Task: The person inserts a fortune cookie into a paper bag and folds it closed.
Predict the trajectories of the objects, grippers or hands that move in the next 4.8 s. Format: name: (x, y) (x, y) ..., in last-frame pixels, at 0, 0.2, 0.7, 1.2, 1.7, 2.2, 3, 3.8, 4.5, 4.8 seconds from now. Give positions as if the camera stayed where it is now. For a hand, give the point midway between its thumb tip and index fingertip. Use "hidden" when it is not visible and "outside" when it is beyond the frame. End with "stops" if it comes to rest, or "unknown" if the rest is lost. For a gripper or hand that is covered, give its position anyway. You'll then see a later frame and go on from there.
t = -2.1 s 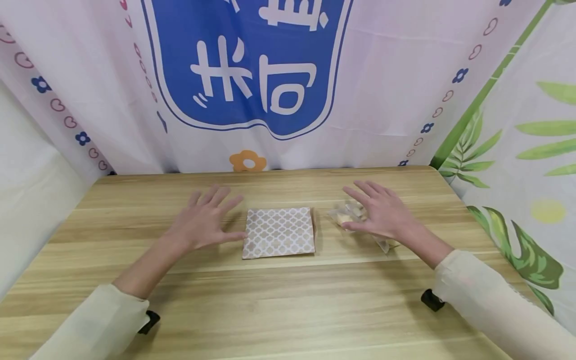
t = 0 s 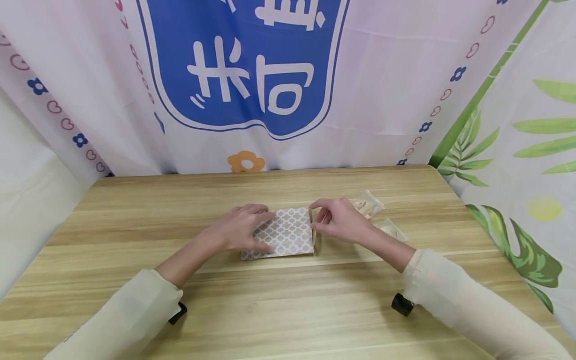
right hand: (303, 219) (301, 222) (302, 228) (302, 229) (301, 231) (299, 233) (295, 223) stops

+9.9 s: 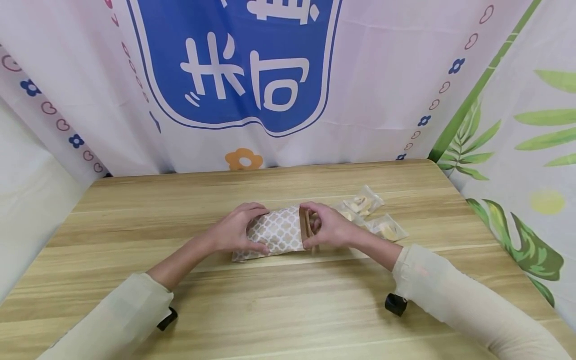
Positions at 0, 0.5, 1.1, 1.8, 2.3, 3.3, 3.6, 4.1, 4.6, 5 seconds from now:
wrapped fortune cookie: (346, 216) (346, 216) (346, 216) (343, 216) (341, 216) (336, 217) stops
right hand: (294, 225) (298, 221) (323, 207) (337, 209) (333, 214) (330, 218) stops

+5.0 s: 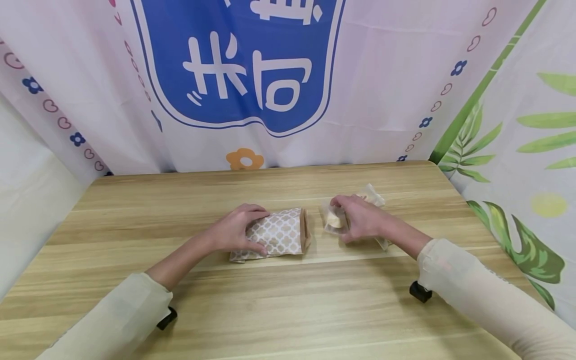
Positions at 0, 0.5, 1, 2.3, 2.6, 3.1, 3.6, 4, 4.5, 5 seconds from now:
wrapped fortune cookie: (334, 219) (332, 219) (331, 218) (324, 221) (321, 223) (319, 225) (322, 228) (319, 230) (316, 228) (313, 225)
right hand: (328, 222) (327, 220) (325, 218) (317, 221) (316, 222) (314, 225) (316, 228) (312, 228) (309, 228) (307, 223)

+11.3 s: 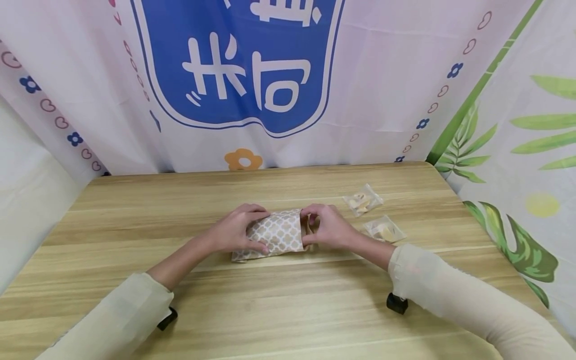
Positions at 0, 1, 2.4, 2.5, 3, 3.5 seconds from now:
right hand: (292, 231) (306, 218) (354, 218) (357, 219) (369, 225) (369, 228)

